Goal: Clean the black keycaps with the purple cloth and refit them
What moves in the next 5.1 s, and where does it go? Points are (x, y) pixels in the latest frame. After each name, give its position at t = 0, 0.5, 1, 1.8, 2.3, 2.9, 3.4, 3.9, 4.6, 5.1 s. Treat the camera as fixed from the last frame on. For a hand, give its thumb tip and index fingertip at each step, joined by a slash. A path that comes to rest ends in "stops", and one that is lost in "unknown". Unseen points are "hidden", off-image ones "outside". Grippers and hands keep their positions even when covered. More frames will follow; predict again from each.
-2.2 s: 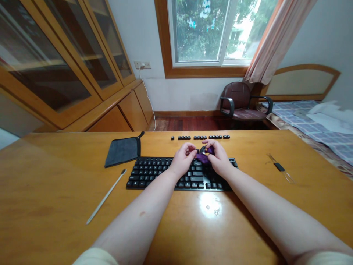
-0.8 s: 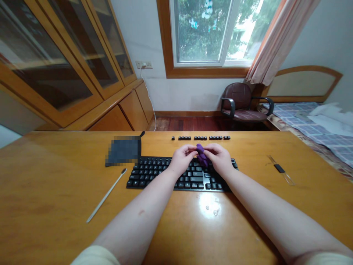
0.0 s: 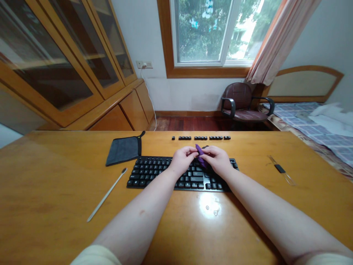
purple cloth: (201, 155) (202, 155) (202, 155) (203, 157) (203, 160) (205, 157) (207, 156) (209, 156) (247, 175) (245, 173)
black keycap: hidden (198, 150) (198, 151) hidden hidden (200, 152) (200, 153) (201, 157) (214, 157) (213, 158)
right hand: (201, 155)/(200, 154) (203, 152)/(201, 151) (203, 152)/(200, 149) (203, 152)/(203, 151) (200, 155)/(200, 154) (207, 148)/(206, 149) (208, 153)/(205, 148) (201, 160)/(200, 156) (218, 158)/(214, 156) (216, 159)/(212, 158)

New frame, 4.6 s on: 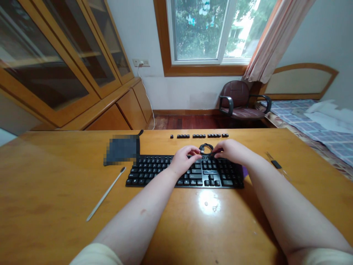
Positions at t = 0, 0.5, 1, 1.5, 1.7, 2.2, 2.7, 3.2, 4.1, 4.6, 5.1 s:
purple cloth: (245, 172) (243, 169) (241, 167) (240, 166) hidden hidden hidden (211, 146) (208, 147) (202, 145) (205, 148)
black keycap: (227, 135) (227, 135) (227, 135) (227, 135) (227, 135) (227, 136) (226, 139) (219, 141) (197, 149) (197, 151) (193, 148)
left hand: (200, 156)/(199, 153) (198, 153)/(199, 152) (198, 153)/(199, 152) (198, 152)/(199, 153) (198, 153)/(199, 153) (198, 153)/(200, 153) (198, 153)/(199, 153) (198, 154)/(200, 145) (197, 153)/(197, 147) (199, 154)/(199, 150) (194, 149)/(193, 145)
right hand: (216, 155)/(213, 153) (215, 156)/(210, 156) (213, 156)/(212, 157) (225, 139)/(226, 137) (228, 138)/(229, 130) (228, 139)/(227, 135) (227, 140)/(227, 140) (203, 146)/(205, 142) (208, 148)/(204, 144) (202, 147)/(199, 140) (208, 150)/(209, 148)

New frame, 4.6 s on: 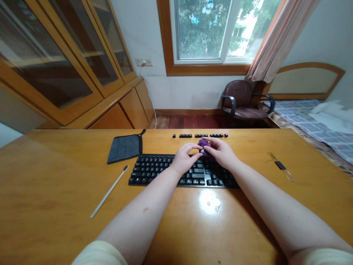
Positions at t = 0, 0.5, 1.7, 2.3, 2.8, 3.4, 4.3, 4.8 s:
purple cloth: (205, 145) (207, 148) (201, 162) (204, 163) (203, 158) (199, 161) (203, 157) (202, 161)
left hand: (202, 154)/(202, 149) (196, 149)/(196, 144) (200, 151)/(199, 149) (201, 153)/(200, 147) (201, 152)/(200, 146) (199, 151)/(201, 148) (200, 152)/(199, 147) (200, 154)/(202, 147)
right hand: (205, 147)/(202, 139) (210, 150)/(212, 148) (202, 152)/(201, 148) stops

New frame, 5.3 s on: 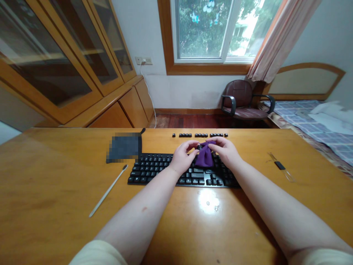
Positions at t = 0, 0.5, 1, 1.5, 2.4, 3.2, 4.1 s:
purple cloth: (205, 155) hidden hidden hidden hidden (252, 151) (209, 154)
black keycap: (199, 148) (202, 151) (208, 149) (209, 155) (209, 155) (210, 157) hidden
black keycap: (226, 135) (226, 135) (226, 135) (226, 135) (226, 135) (226, 135) (201, 151)
right hand: (210, 146)/(209, 143) (207, 153)/(202, 148) (210, 150)/(209, 147) (212, 156)/(210, 156) (209, 155)/(210, 157) (227, 139)/(225, 134) (203, 155)/(199, 149)

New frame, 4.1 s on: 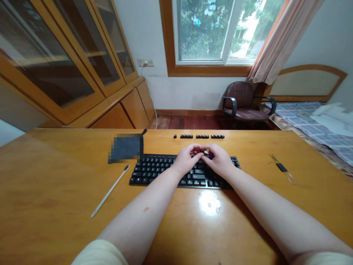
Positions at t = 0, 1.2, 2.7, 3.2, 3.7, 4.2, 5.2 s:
purple cloth: (210, 155) (198, 157) (204, 155) (201, 153) (202, 158) stops
right hand: (204, 156)/(200, 150) (202, 156)/(200, 146) (206, 148)/(205, 146) (204, 152)/(203, 145) stops

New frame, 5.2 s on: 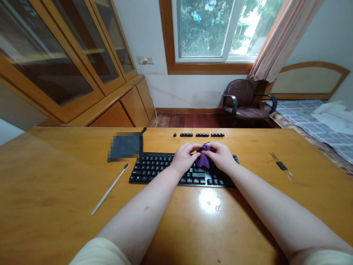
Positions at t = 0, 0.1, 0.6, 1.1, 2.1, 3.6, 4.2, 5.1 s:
purple cloth: (203, 158) (204, 156) (208, 149) hidden hidden hidden hidden (212, 146)
black keycap: hidden hidden (199, 149) (202, 149) (206, 154) (207, 156) (207, 156) hidden
black keycap: (223, 135) (223, 135) (223, 135) (223, 135) (223, 135) (223, 135) (228, 136) (200, 147)
right hand: (202, 151)/(202, 150) (203, 150)/(203, 149) (210, 143)/(209, 141) (205, 153)/(200, 146) (208, 155)/(204, 153) (224, 139)/(225, 130) (227, 137)/(226, 134) (211, 150)/(207, 143)

